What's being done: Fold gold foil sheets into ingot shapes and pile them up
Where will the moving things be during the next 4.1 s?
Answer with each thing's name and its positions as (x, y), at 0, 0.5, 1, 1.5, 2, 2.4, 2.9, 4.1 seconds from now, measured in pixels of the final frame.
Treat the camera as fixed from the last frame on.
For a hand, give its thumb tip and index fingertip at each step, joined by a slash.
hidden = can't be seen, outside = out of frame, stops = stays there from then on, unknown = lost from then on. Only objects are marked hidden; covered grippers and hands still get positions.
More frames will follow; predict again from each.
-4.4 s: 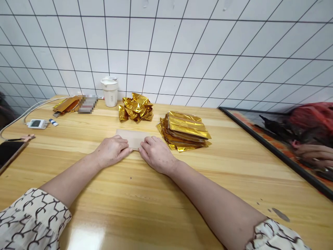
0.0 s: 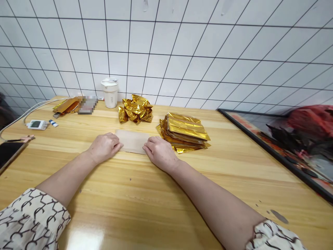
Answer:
left hand: (121, 143)/(117, 148) (122, 147)/(132, 150) (124, 151)/(133, 152) (127, 149)/(127, 153) (119, 141)/(116, 145) (117, 140)/(121, 132) (117, 141)/(122, 127) (121, 144)/(124, 144)
right hand: (143, 146)/(145, 149) (147, 144)/(144, 146) (130, 158)/(129, 149) (136, 149)/(139, 150) (146, 145)/(144, 148) (148, 145)/(144, 134) (147, 144)/(143, 128) (144, 147)/(138, 145)

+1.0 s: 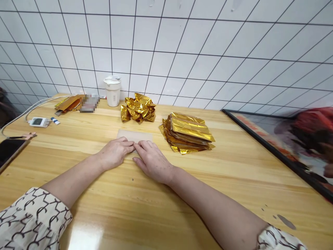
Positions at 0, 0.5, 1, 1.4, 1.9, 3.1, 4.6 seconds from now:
left hand: (127, 151)/(135, 151) (129, 149)/(129, 152) (121, 141)/(118, 144) (119, 139)/(123, 131) (119, 140)/(125, 126) (124, 144)/(126, 144) (133, 165)/(127, 141)
right hand: (132, 158)/(131, 148) (139, 149)/(141, 150) (149, 145)/(146, 148) (150, 145)/(146, 133) (149, 144)/(146, 128) (147, 147)/(140, 145) (139, 153)/(147, 148)

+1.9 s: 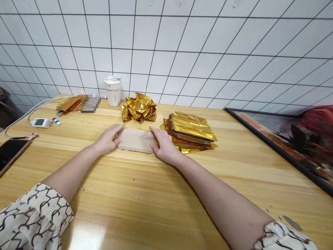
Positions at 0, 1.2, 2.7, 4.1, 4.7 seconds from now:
gold foil sheet with beige paper backing: (137, 140) (135, 144) (138, 145) (129, 141) (133, 141)
left hand: (120, 140)/(126, 126) (125, 144)/(127, 144) (134, 164)/(128, 141) (122, 136)/(125, 129) (124, 146)/(134, 129)
right hand: (150, 144)/(146, 128) (148, 147)/(141, 145) (140, 153)/(148, 148) (127, 175)/(125, 157) (130, 166)/(126, 153)

